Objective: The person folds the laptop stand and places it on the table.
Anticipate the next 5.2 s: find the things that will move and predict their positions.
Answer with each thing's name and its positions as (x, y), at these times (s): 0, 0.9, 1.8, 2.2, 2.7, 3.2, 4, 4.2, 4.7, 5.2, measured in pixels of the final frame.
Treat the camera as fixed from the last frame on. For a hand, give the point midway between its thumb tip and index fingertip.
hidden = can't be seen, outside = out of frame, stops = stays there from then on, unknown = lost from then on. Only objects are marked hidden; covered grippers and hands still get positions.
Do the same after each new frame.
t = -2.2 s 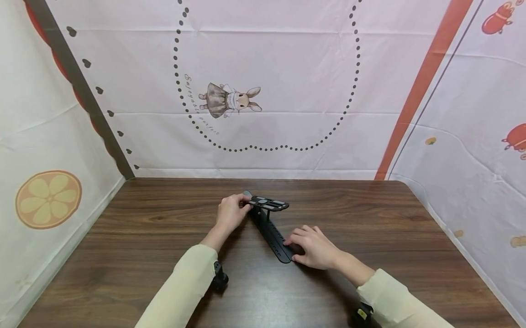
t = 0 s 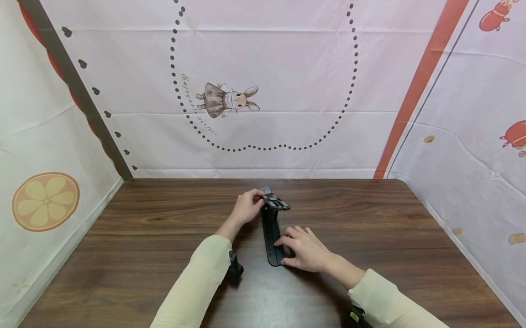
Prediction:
left hand: (262, 198) (262, 197) (261, 197) (261, 198) (259, 201) (257, 211) (261, 214) stops
right hand: (274, 255) (271, 256) (270, 256) (272, 248) (279, 227) (280, 214) (274, 216) stops

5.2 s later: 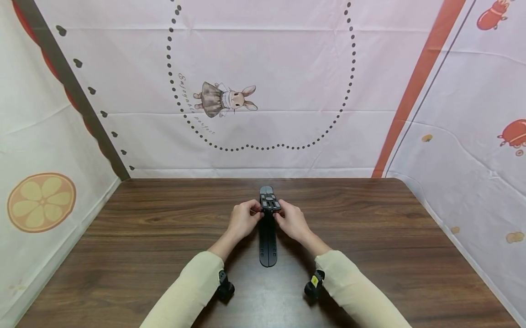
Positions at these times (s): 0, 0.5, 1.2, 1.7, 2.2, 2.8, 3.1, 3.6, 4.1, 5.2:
left hand: (259, 213) (259, 212) (259, 211) (259, 210) (259, 208) (258, 205) (258, 203) (258, 201) (259, 202) (258, 208)

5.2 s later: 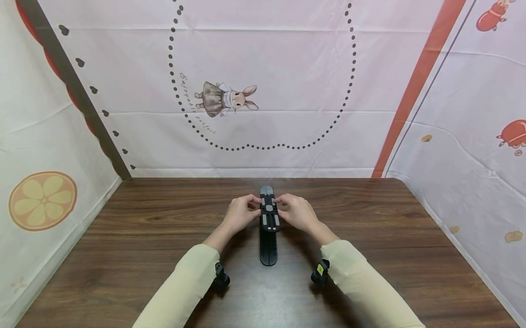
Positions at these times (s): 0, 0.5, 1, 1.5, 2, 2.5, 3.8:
left hand: (258, 207) (259, 211) (258, 213) (258, 215) (258, 215) stops
right hand: (272, 207) (272, 211) (272, 213) (272, 213) (272, 215) (272, 217) (270, 219)

